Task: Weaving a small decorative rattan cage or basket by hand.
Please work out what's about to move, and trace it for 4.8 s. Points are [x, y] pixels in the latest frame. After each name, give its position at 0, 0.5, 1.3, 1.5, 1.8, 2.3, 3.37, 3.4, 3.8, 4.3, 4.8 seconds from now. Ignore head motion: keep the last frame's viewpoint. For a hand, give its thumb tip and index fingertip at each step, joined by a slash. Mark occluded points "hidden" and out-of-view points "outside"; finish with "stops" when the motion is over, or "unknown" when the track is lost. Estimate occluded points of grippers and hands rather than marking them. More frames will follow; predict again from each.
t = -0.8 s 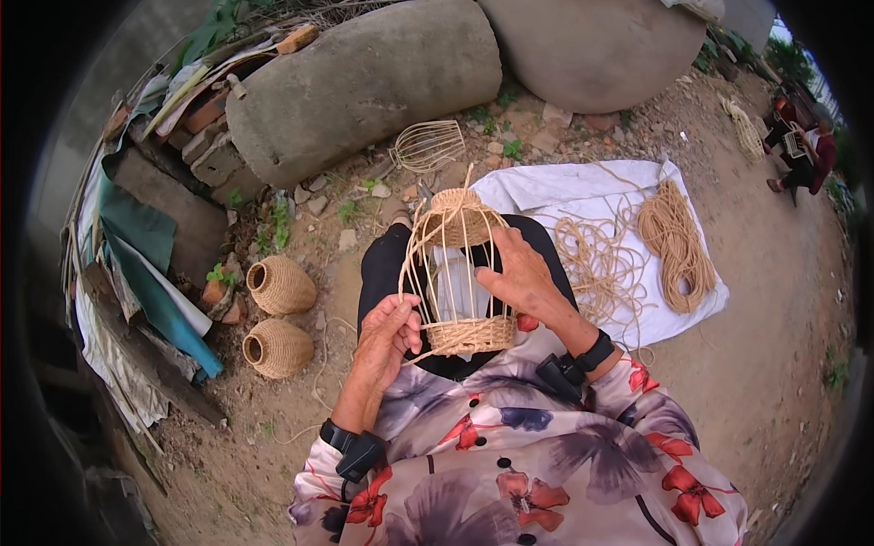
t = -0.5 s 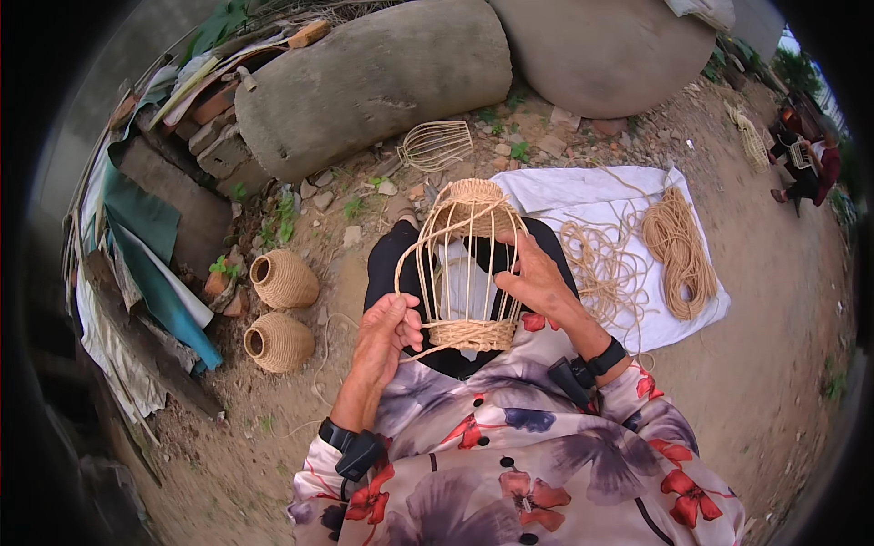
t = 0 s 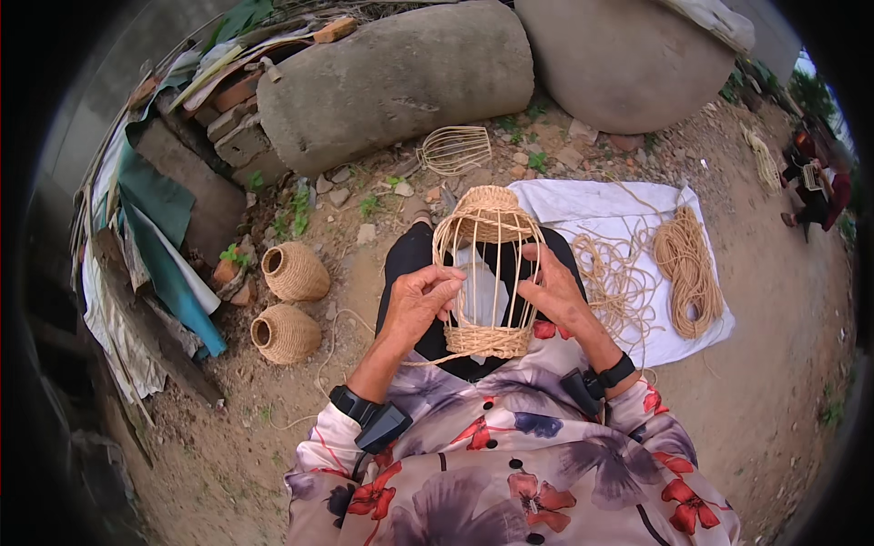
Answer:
tan weaving strand: [437, 268] [448, 295] [448, 281] [456, 277] [466, 270] [465, 286] [431, 285] [437, 293] [423, 299] [414, 306] [447, 291]
left hand: [455, 284]/[461, 281] [451, 306]/[451, 300] [454, 287]/[452, 287] [459, 294]/[457, 284] [458, 283]/[469, 259] [467, 310]/[470, 282] [460, 289]/[463, 284] [464, 289]/[467, 280] [441, 297]/[435, 279] [426, 306]/[425, 312] [455, 288]/[453, 255]
right hand: [523, 287]/[525, 252] [540, 275]/[548, 239] [542, 278]/[546, 242] [540, 278]/[545, 242] [549, 273]/[567, 242] [510, 272]/[526, 220] [529, 272]/[544, 226] [529, 272]/[544, 226] [535, 268]/[551, 227] [542, 273]/[545, 232] [542, 273]/[546, 237]

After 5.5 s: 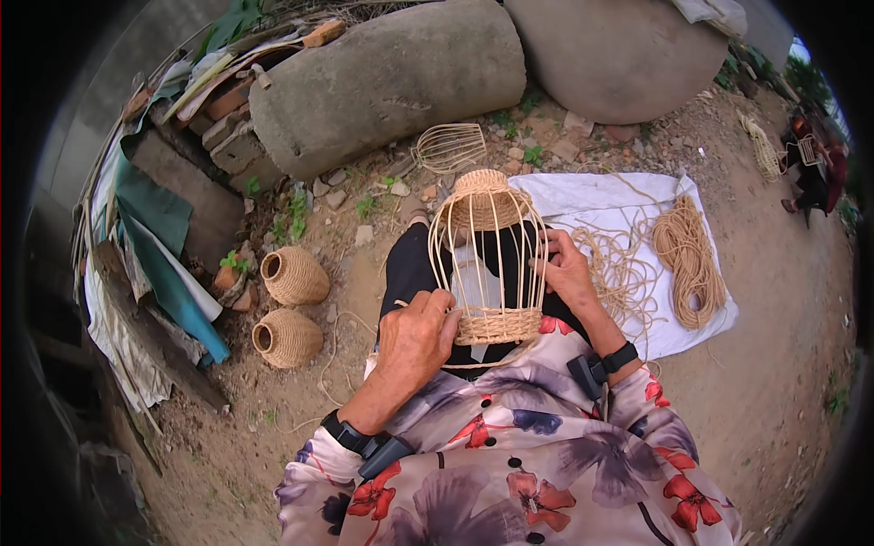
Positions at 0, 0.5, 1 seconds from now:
tan weaving strand: [453, 311] [493, 307] [441, 328]
left hand: [453, 316]/[451, 302] [488, 309]/[494, 298] [441, 332]/[437, 331]
right hand: [533, 266]/[539, 239] [504, 252]/[513, 206] [502, 272]/[517, 229]

